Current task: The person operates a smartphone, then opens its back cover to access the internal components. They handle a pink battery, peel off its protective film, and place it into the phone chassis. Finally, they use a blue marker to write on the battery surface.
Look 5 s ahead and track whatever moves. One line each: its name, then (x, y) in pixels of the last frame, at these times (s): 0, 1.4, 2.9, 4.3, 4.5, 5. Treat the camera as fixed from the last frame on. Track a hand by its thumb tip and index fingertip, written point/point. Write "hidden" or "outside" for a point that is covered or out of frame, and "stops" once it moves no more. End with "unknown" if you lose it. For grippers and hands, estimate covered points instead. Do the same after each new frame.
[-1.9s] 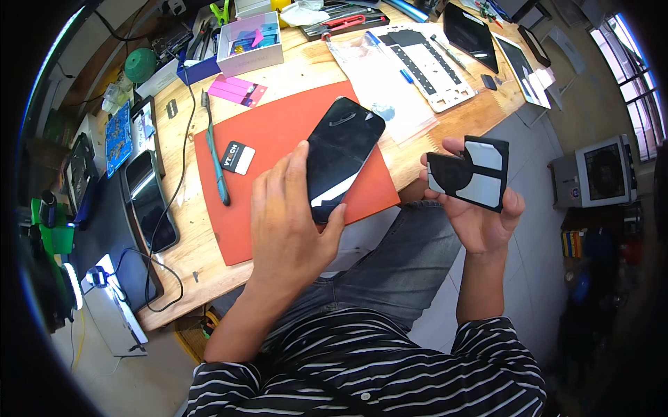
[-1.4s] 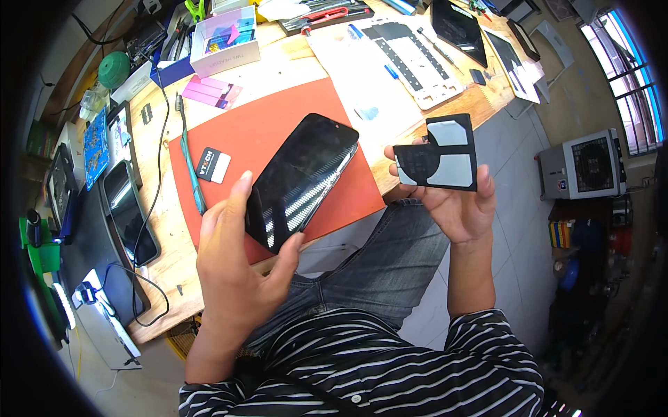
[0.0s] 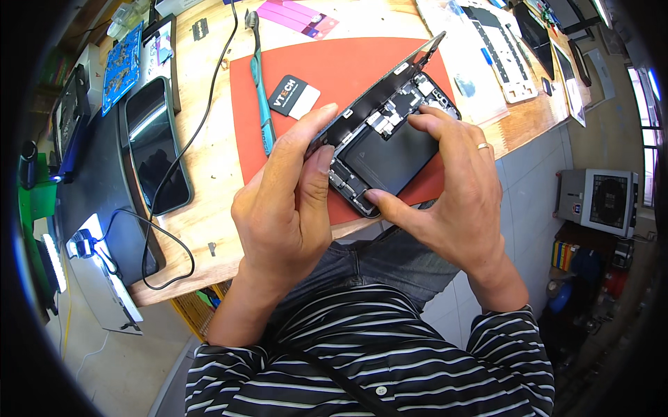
black smartphone: (384, 141) (391, 144) (382, 140) (399, 133) stops
blue and silver marker: (471, 31) (471, 31) (471, 31) (469, 26) (467, 21) (463, 160)
blue marker cap: (486, 56) (486, 56) (486, 56) (481, 52) (478, 49) (370, 188)
left hand: (326, 152)/(324, 115) (324, 183)/(345, 143) (322, 176)/(348, 139) (337, 163)/(342, 144) (335, 163)/(337, 145) (366, 186)/(355, 157)
right hand: (388, 193)/(419, 119) (431, 163)/(429, 115) (421, 153)/(399, 131) (469, 26)/(486, 37) (467, 24)/(484, 31) (425, 185)/(422, 144)

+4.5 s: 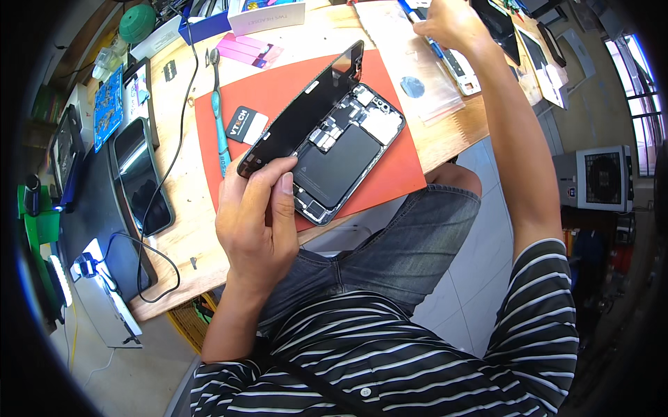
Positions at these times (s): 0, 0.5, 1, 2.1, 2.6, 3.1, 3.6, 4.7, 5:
blue and silver marker: (419, 24) (389, 161) (443, 103) (425, 165) (425, 165) (431, 166) (436, 165) stops
blue marker cap: (436, 50) (314, 197) (294, 189) (268, 190) (269, 190) (265, 192) (258, 194) stops
left hand: (287, 179)/(288, 163) (308, 197)/(300, 172) (303, 189)/(285, 185) (263, 202)/(269, 195) (264, 204)/(267, 193) (260, 199)/(263, 195) (251, 203)/(258, 192) stops
right hand: (420, 26)/(439, 31) (361, 190)/(354, 152) (411, 117)/(400, 110) (389, 156)/(413, 162) (384, 157)/(410, 163) (385, 157)/(409, 162) (385, 155)/(408, 163) (389, 149)/(411, 159) (385, 148)/(408, 159)

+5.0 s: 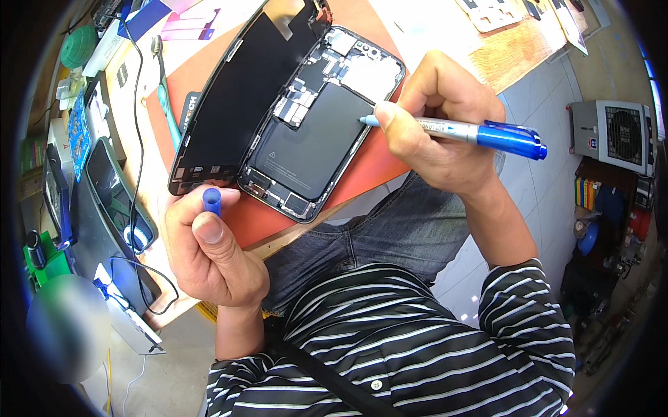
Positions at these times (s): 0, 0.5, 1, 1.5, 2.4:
black smartphone: (295, 115) (297, 114) (301, 117) (303, 126) (307, 112)
blue and silver marker: (457, 130) (460, 129) (502, 79) (439, 189) (384, 121)
blue marker cap: (212, 200) (214, 199) (266, 182) (309, 185) (305, 196)
left hand: (200, 220)/(221, 191) (204, 221)/(223, 189) (276, 183)/(247, 170) (301, 199)/(279, 168) (310, 200)/(288, 173)
right hand: (376, 109)/(411, 120) (386, 105)/(419, 115) (457, 68)/(467, 64) (412, 201)/(409, 161) (343, 140)/(344, 137)

